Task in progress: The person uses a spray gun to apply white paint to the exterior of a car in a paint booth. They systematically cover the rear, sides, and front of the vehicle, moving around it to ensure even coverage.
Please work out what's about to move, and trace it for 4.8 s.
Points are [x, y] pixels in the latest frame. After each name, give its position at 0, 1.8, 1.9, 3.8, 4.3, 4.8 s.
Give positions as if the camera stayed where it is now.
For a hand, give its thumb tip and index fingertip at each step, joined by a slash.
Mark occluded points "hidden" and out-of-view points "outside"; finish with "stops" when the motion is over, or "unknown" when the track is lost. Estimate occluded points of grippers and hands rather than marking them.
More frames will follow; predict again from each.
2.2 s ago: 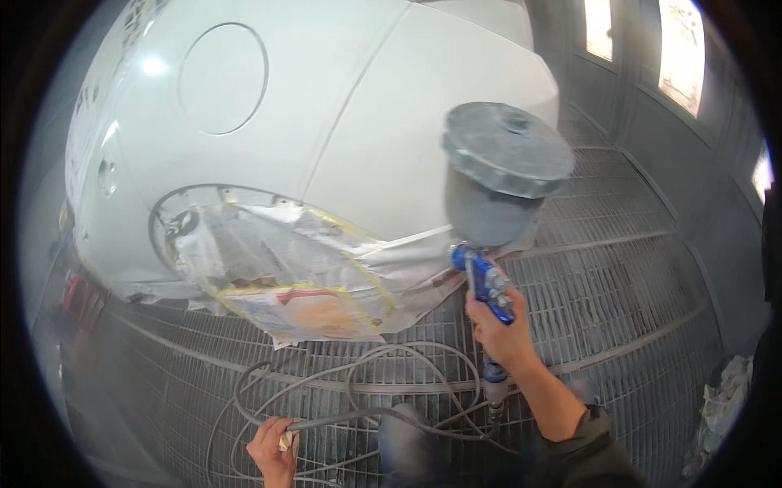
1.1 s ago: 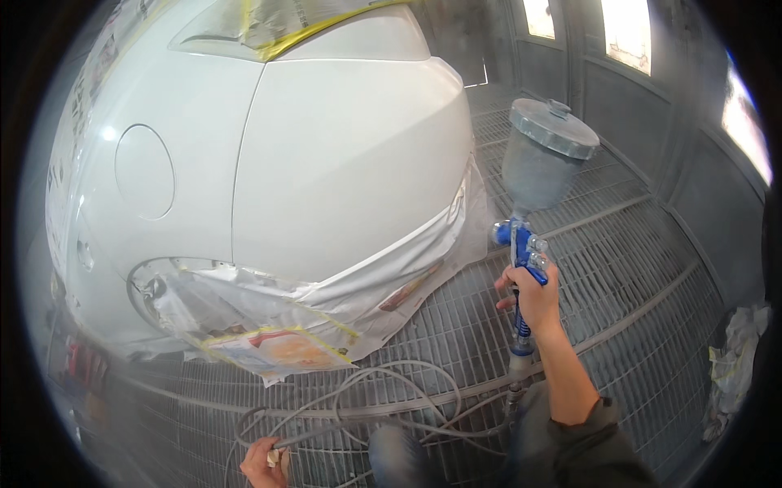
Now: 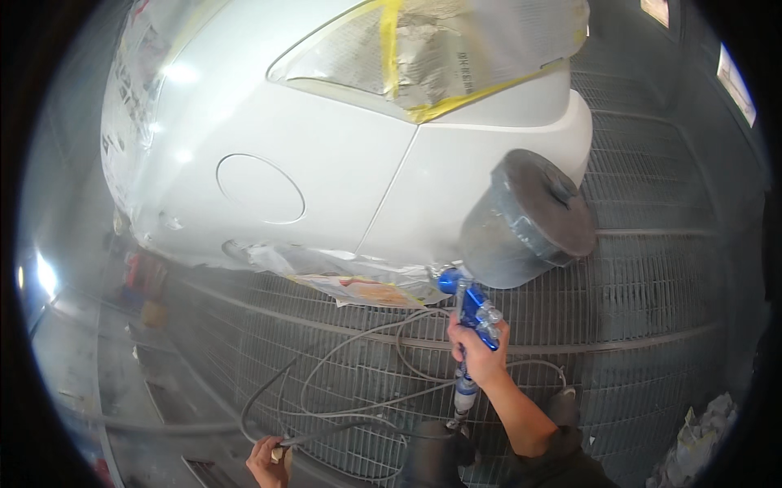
blue spray gun with gray paint cup: [469, 288] [587, 271] [588, 270] [611, 292] [583, 337] [670, 374]
long gray air hose: [367, 422] [403, 417] [404, 415] [487, 412] [403, 440] outside
small beige cloth: [281, 455] [286, 455] [287, 452] [362, 469] [310, 472] [313, 465]
left hand: [284, 450]/[276, 441] [283, 446]/[279, 437] [282, 446]/[278, 437] [361, 460]/[357, 449] [319, 463]/[311, 452] [318, 458]/[312, 447]
right hand: [454, 327]/[455, 313] [565, 307]/[563, 306] [563, 310]/[561, 308] [609, 317]/[603, 304] [564, 371]/[562, 357] [655, 430]/[641, 394]

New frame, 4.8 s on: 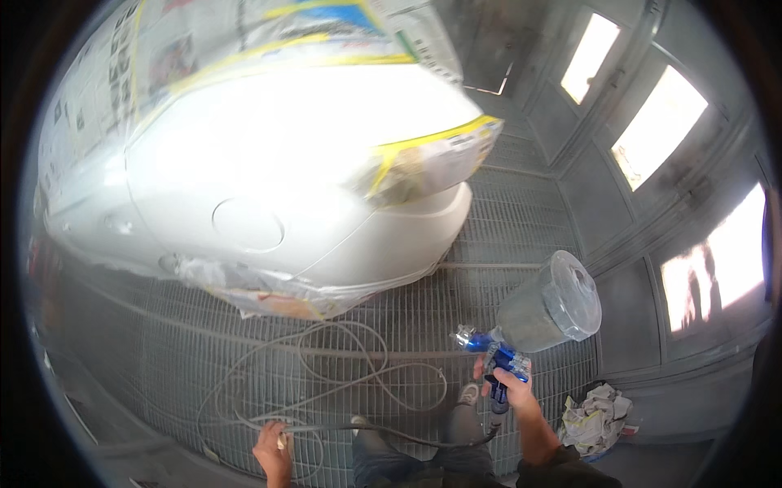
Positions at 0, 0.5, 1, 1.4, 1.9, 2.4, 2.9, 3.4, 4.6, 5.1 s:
blue spray gun with gray paint cup: [499, 346] [613, 292] [595, 198] [548, 149] [490, 133] [464, 120] [468, 140] [478, 171] [486, 185] [480, 206]
long gray air hose: [379, 428] [521, 395] [561, 320] [568, 273] [577, 234] [567, 243] [567, 250] [567, 267] [553, 262] [538, 273]
small beige cloth: [285, 442] [366, 465] [464, 430] [517, 389] hidden hidden hidden hidden hidden hidden
left hand: [286, 436]/[282, 427] [394, 434]/[390, 432] [469, 395]/[465, 393] [510, 385]/[504, 385] [601, 341]/[599, 348] [614, 323]/[609, 331] [611, 318]/[608, 325] [602, 318]/[599, 326] [590, 322]/[587, 331] [590, 321]/[587, 331]
right hand: [496, 371]/[486, 357] [616, 308]/[604, 300] [598, 213]/[591, 211] [554, 160]/[548, 161] [499, 140]/[496, 145] [473, 125]/[469, 133] [476, 149]/[476, 153] [486, 180]/[483, 185] [496, 194]/[490, 195] [491, 213]/[483, 212]

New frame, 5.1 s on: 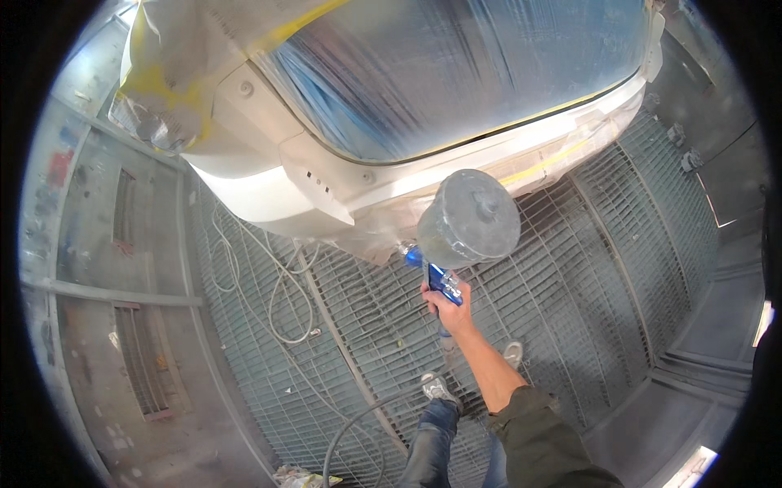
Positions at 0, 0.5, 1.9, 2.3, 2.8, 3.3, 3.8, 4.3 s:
blue spray gun with gray paint cup: [434, 266] [552, 216] [662, 107] [627, 125] [531, 156] [417, 201] [642, 169] [625, 195]
long gray air hose: [367, 410] [438, 369] [637, 244] [585, 300] [494, 376] [430, 413] [606, 282] [624, 255]
small beige cloth: hidden hidden [546, 403] [473, 454] hidden hidden hidden hidden
left hand: outside [394, 479]/[380, 472] [551, 395]/[537, 397] [479, 448]/[461, 439] outside/[407, 486] outside [491, 391]/[478, 383] [617, 357]/[604, 354]
right hand: [430, 292]/[428, 277] [545, 241]/[544, 235] [664, 126]/[663, 125] [631, 152]/[629, 150] [545, 193]/[536, 159] [442, 238]/[426, 221] [644, 187]/[639, 166] [631, 207]/[626, 190]

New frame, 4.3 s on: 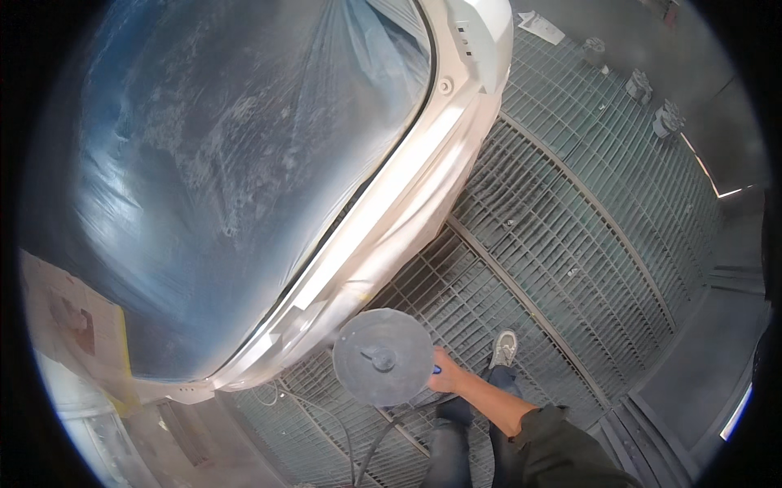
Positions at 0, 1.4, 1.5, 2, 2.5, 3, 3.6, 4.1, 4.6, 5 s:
blue spray gun with gray paint cup: [397, 364] [513, 99] [511, 81] [334, 267] [469, 171] outside [530, 134] [601, 3] outside hidden
long gray air hose: [391, 425] [462, 340] [459, 340] [399, 430] [337, 387] [260, 317] [282, 365] [377, 378] [608, 297] [703, 162]
small beige cloth: hidden [393, 452] [390, 452] [354, 485] hidden hidden hidden hidden hidden [616, 399]
left hand: outside [396, 444]/[391, 444] [396, 445]/[389, 443] [359, 478]/[349, 465] [341, 459]/[333, 446] [341, 446]/[334, 433] [338, 450]/[332, 438] [360, 443]/[355, 431] [476, 445]/[466, 447] [620, 390]/[608, 394]
right hand: [410, 374]/[402, 354] [536, 151]/[530, 95] [535, 138]/[523, 84] [372, 322]/[352, 260] [450, 222]/[448, 195] outside [495, 158]/[496, 153] [595, 56]/[565, 30] outside unknown

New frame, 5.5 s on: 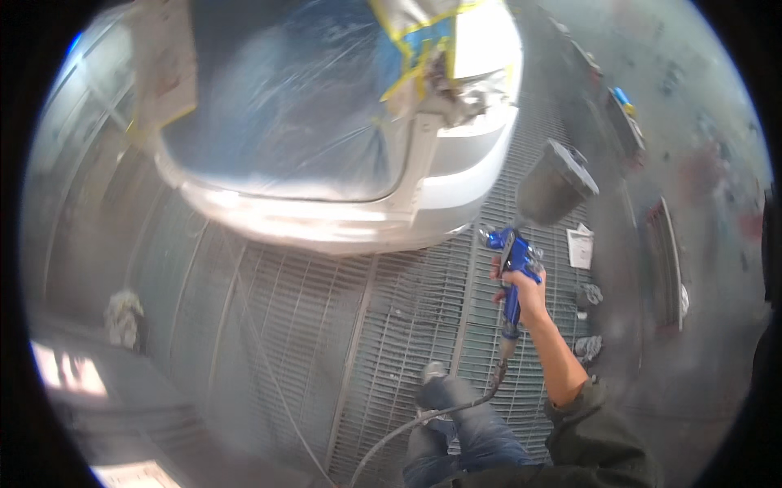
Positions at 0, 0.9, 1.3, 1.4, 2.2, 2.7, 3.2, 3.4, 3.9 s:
blue spray gun with gray paint cup: [517, 243] [466, 214] [536, 168] [563, 167] [484, 242] [490, 256] [464, 274] [469, 277] [455, 267]
long gray air hose: [418, 420] [441, 382] [488, 350] [497, 345] [445, 374] [422, 353] [398, 346] [382, 340] [382, 342]
left hand: outside [427, 477]/[424, 478] [445, 467]/[441, 466] [449, 463]/[443, 462] [417, 472]/[410, 477] [383, 429]/[374, 431] [366, 414]/[361, 414] stops
right hand: [511, 275]/[503, 257] [469, 246]/[463, 214] [537, 201]/[533, 200] [560, 197]/[555, 195] [486, 270]/[478, 246] [481, 282]/[493, 252] [453, 292]/[454, 275] [450, 291]/[450, 281] [443, 281]/[443, 279]

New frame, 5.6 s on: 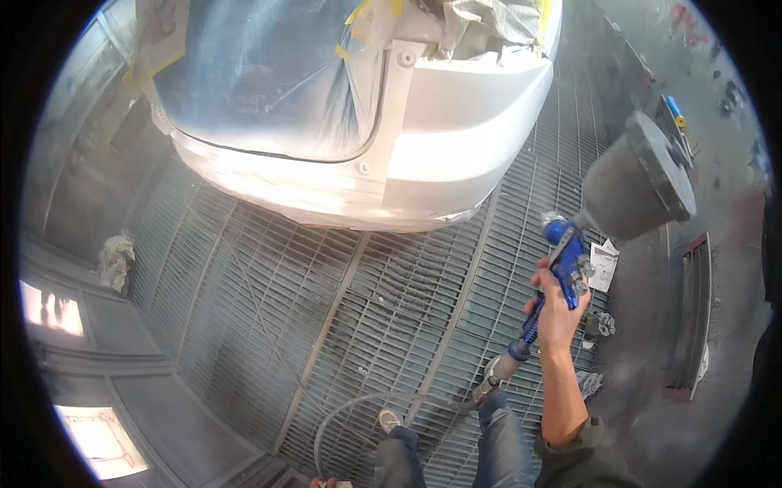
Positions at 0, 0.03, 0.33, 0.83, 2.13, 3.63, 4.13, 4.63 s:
blue spray gun with gray paint cup: [572, 237] [566, 229] [497, 210] [597, 317] [602, 196] [531, 216] [561, 165] [588, 138]
long gray air hose: [373, 395] [374, 395] [407, 406] [370, 307] [530, 302] [537, 303] [558, 275] [564, 255]
small beige cloth: [343, 484] [344, 485] outside [546, 427] [460, 404] [500, 370] [517, 344] [520, 330]
left hand: [333, 483]/[328, 481] [334, 483]/[330, 482] [354, 487]/[347, 484] [549, 399]/[542, 388] [460, 389]/[446, 391] [498, 365]/[488, 361] [516, 339]/[506, 332] [518, 323]/[511, 329]
right hand: [542, 269]/[541, 264] [538, 266]/[536, 261] [496, 263]/[480, 218] [593, 336]/[573, 323] [595, 218]/[587, 207] [541, 237]/[528, 212] [565, 184]/[564, 186] [585, 157]/[584, 156]

